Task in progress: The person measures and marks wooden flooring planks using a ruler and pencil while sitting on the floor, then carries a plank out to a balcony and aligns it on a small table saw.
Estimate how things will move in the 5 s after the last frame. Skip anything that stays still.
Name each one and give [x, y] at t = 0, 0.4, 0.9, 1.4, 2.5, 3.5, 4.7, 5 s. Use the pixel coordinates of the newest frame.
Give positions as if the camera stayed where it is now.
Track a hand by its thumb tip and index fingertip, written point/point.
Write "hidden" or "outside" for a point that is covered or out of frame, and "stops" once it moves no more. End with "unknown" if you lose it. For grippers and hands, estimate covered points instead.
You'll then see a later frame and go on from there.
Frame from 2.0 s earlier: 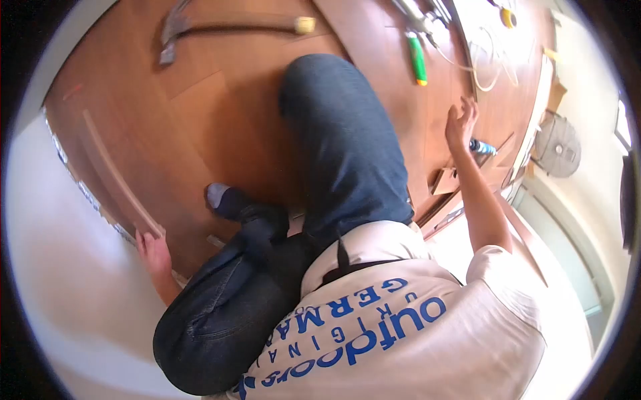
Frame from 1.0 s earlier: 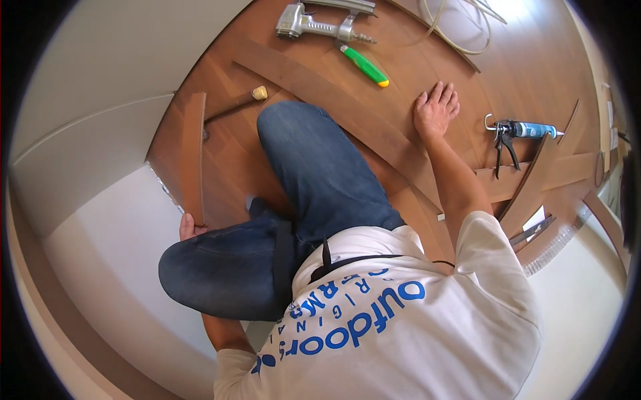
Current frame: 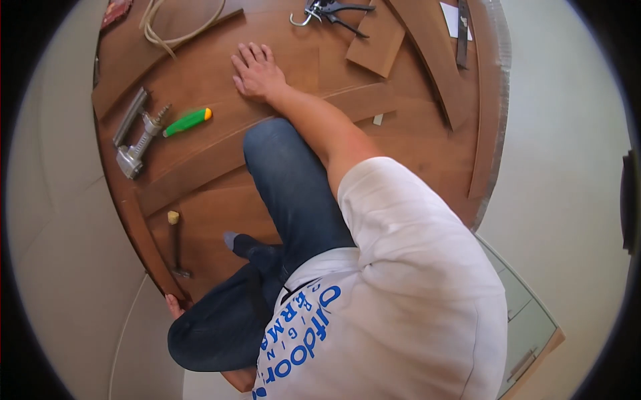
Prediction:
long brown plank with a pale cut edge: [145, 245] [137, 234] [131, 169] [274, 117] [299, 114] [270, 120] [278, 137] [279, 136]
short narrow wood strip: hidden hidden hidden hidden [418, 116] [394, 101] [414, 115] [412, 121]
left hand: [167, 296]/[169, 292] [164, 296]/[166, 286] [145, 257]/[144, 237] [204, 184]/[214, 170] [217, 174]/[212, 136] [185, 179]/[181, 144] [184, 185]/[188, 149] [184, 185]/[188, 150]
right hand: [236, 80]/[236, 57] [234, 79]/[233, 56] [310, 58]/[316, 36] [352, 11]/[345, 21] [406, 114]/[421, 97] [386, 112]/[401, 98] [405, 126]/[394, 101] [396, 134]/[391, 108]

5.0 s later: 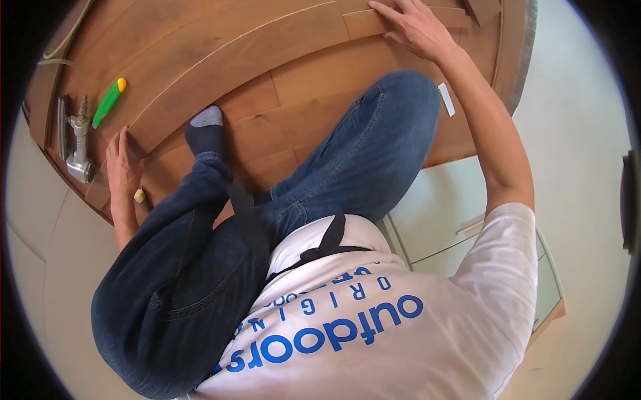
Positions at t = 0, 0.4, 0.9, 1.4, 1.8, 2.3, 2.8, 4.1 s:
long brown plank with a pale cut edge: [230, 64] [229, 61] [223, 66] [221, 70] [219, 71] [220, 70] [216, 74] [245, 55]
left hand: [138, 161]/[126, 126] [137, 158]/[125, 124] [138, 159]/[126, 125] [140, 158]/[126, 125] [141, 158]/[126, 125] [141, 156]/[127, 124] [140, 139]/[132, 117] [176, 250]/[169, 258]
right hand: [386, 37]/[374, 4] [357, 42]/[353, 9] [352, 38]/outside [363, 35]/[356, 4] [357, 37]/[351, 10] [360, 38]/[352, 10] [365, 32]/[357, 5] outside

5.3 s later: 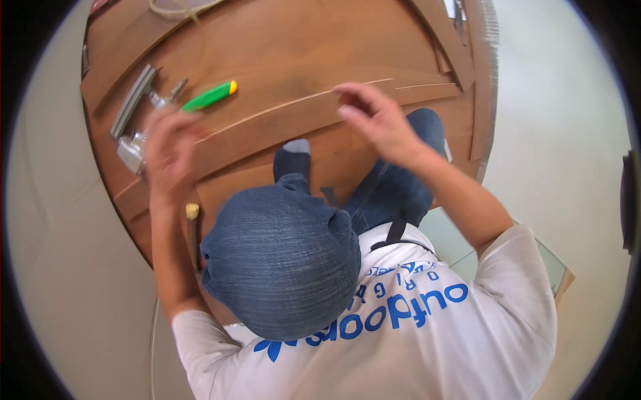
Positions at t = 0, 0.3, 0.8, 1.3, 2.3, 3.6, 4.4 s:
red pencil: [185, 128] [321, 106] [419, 109] [413, 102] [408, 102] [407, 101] [400, 253]
left hand: [189, 130]/[196, 118] [371, 123]/[388, 115] [316, 132]/[335, 116] [304, 136]/[326, 117] [300, 139]/[324, 119] [301, 138]/[322, 119] [307, 123]/[328, 108]
right hand: [342, 112]/[337, 93] [347, 124]/[343, 115] [410, 101]/[409, 98] [402, 95]/[404, 96] [397, 97]/[401, 97] [395, 96]/[399, 97] [394, 252]/[396, 246]

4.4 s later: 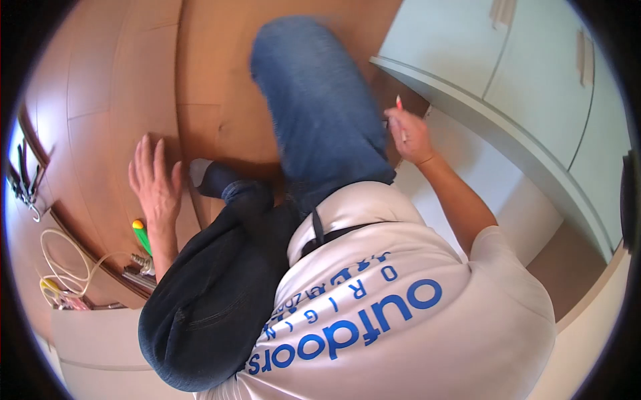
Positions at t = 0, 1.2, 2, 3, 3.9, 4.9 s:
red pencil: [402, 118] [400, 101] [225, 257] hidden [178, 262] [174, 260]
metal L-shaped square ruler: hidden [385, 98] [205, 233] [234, 237] [232, 238] [232, 242]
left hand: [174, 164]/[159, 140] [222, 256]/[211, 245] [228, 267]/[222, 260] [221, 244]/[222, 235] [214, 246]/[210, 239] [212, 250]/[211, 241]
right hand: [394, 121]/[388, 115] [396, 109]/[394, 90] [232, 251]/[226, 258] [274, 231]/[271, 233] [191, 259]/[186, 255] [188, 255]/[184, 251]

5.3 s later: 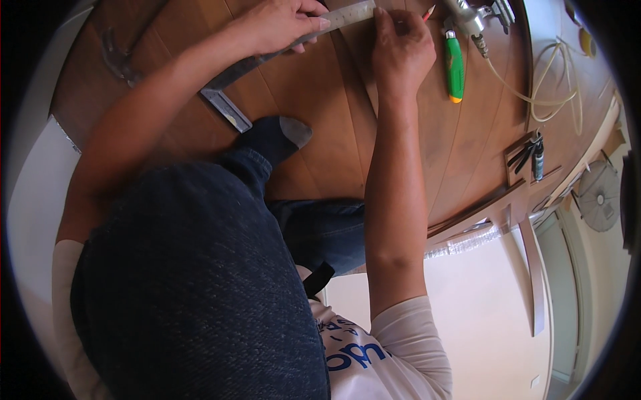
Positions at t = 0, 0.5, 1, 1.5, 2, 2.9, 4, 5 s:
red pencil: [421, 16] [423, 17] [417, 26] [407, 25] [403, 25] [397, 26] [435, 161] [445, 233]
metal L-shaped square ruler: [282, 45] [283, 45] [284, 51] [281, 49] [281, 50] [281, 47] [248, 52] [208, 37]
left hand: [324, 24]/[323, 29] [324, 23]/[324, 29] [327, 22]/[326, 24] [324, 21]/[324, 23] [325, 20]/[324, 23] [322, 21]/[321, 19] [282, 25]/[286, 26] [196, 54]/[207, 28]
right hand: [385, 14]/[391, 21] [384, 16]/[394, 20] [413, 17]/[403, 8] [390, 14]/[389, 10] [388, 15]/[387, 13] [387, 17]/[387, 14] [431, 157]/[436, 146] [435, 221]/[446, 228]

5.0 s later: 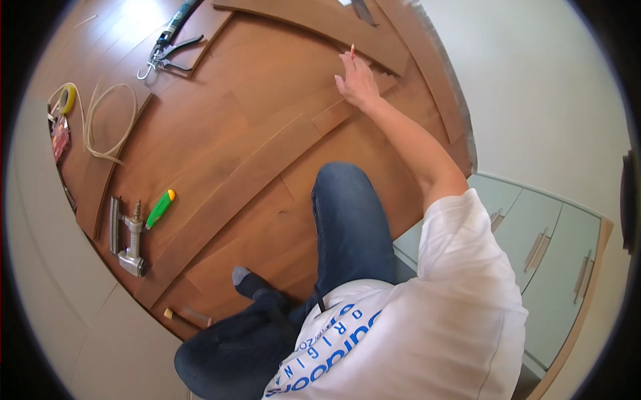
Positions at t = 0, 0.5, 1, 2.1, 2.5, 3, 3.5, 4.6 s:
red pencil: [353, 55] [404, 163] [411, 118] [387, 31] [267, 134] [225, 171] [358, 113] [347, 130]
wide plank with grooved underside: [320, 20] [320, 20] [320, 20] [329, 23] [235, 200] [211, 228] [224, 220] [250, 209]
left hand: [216, 308]/[206, 302] [217, 297]/[213, 292] [240, 290]/[237, 286] [225, 279]/[225, 278] [190, 267]/[185, 253] [184, 268]/[186, 266] [178, 276]/[185, 276] [176, 282]/[181, 283]
right hand: [338, 77]/[343, 57] [389, 181]/[393, 164] [396, 132]/[402, 114] [375, 37]/[374, 22] [284, 148]/[271, 145] [237, 185]/[230, 182] [342, 128]/[347, 116] [326, 146]/[338, 141]

